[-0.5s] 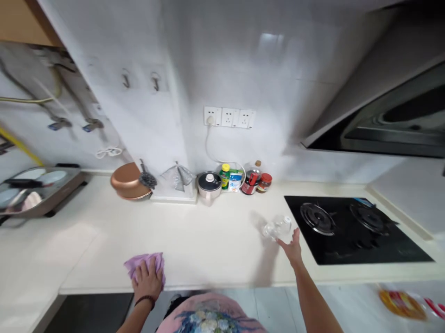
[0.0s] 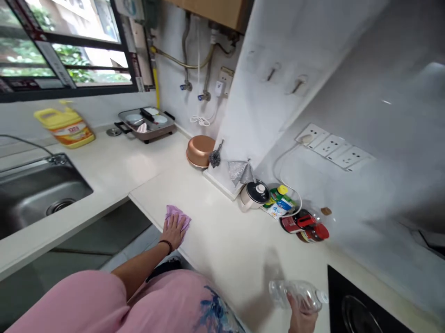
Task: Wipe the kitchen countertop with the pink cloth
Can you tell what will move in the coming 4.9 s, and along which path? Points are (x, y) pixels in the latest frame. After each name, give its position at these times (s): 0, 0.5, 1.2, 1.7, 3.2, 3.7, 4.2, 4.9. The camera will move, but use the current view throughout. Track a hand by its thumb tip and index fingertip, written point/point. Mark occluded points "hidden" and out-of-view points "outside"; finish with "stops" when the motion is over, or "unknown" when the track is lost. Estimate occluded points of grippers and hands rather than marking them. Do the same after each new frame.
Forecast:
pink cloth: (177, 219) (185, 210) (166, 195) (194, 194) (245, 250) (188, 188) (175, 213) (218, 251)
clear plastic bottle: hidden hidden (220, 247) (252, 262) (292, 295) stops
left hand: (183, 230)/(184, 219) (191, 222)/(193, 211) (174, 203)/(173, 194) (200, 202)/(200, 194) (249, 270)/(257, 265) (196, 197)/(194, 188) (182, 222)/(181, 210) (214, 274)/(224, 259)

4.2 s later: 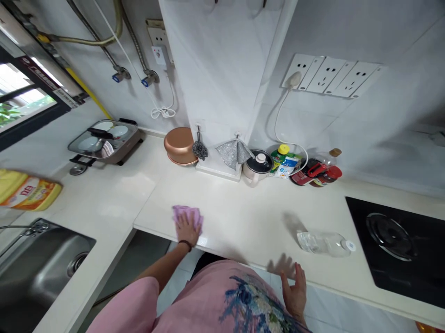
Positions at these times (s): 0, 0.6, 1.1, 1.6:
pink cloth: (188, 219) (244, 233) (150, 215) (177, 190)
left hand: (199, 224)/(193, 213) (249, 254)/(253, 237) (162, 216)/(154, 208) (187, 193)/(179, 187)
right hand: (282, 272)/(292, 263) (279, 282)/(288, 277) unknown

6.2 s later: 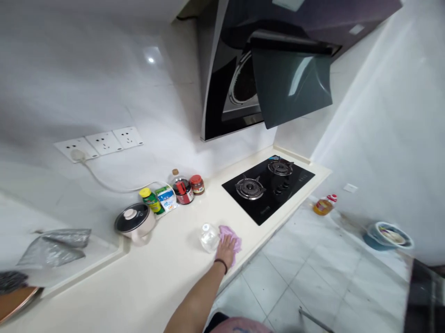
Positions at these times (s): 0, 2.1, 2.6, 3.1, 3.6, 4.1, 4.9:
pink cloth: (229, 242) (212, 206) (242, 227) (232, 209) (230, 212) (222, 197) (203, 191)
red-lidded jar: (197, 185) (197, 185) (197, 185) (197, 185) (197, 185) (196, 182) (205, 224)
left hand: (233, 254)/(235, 240) (222, 210)/(216, 203) (252, 235)/(251, 224) (235, 212)/(235, 207) (209, 196)/(204, 190) (201, 180)/(198, 176) (205, 221)/(200, 211)

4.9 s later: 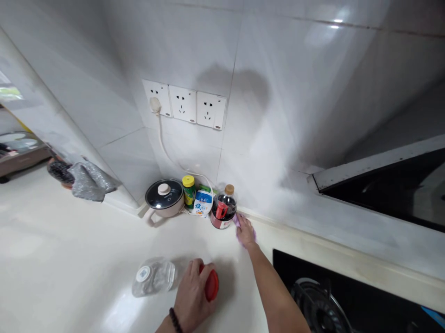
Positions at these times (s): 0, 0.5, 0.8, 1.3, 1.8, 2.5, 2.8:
pink cloth: (244, 228) (237, 267) (258, 257) (245, 216) (271, 231) (254, 305) (255, 306)
red-lidded jar: (207, 285) (209, 283) (209, 282) (209, 284) (212, 284) (228, 263) (248, 231)
left hand: (206, 298)/(214, 269) (208, 294)/(215, 269) (208, 295)/(215, 268) (206, 296)/(215, 268) (211, 300)/(217, 269) (230, 278)/(233, 251) (252, 244)/(253, 221)
right hand: (239, 227)/(234, 216) (232, 271)/(223, 256) (254, 254)/(248, 246) (245, 218)/(239, 211) (265, 232)/(264, 225) (244, 325)/(238, 305) (245, 327)/(242, 309)

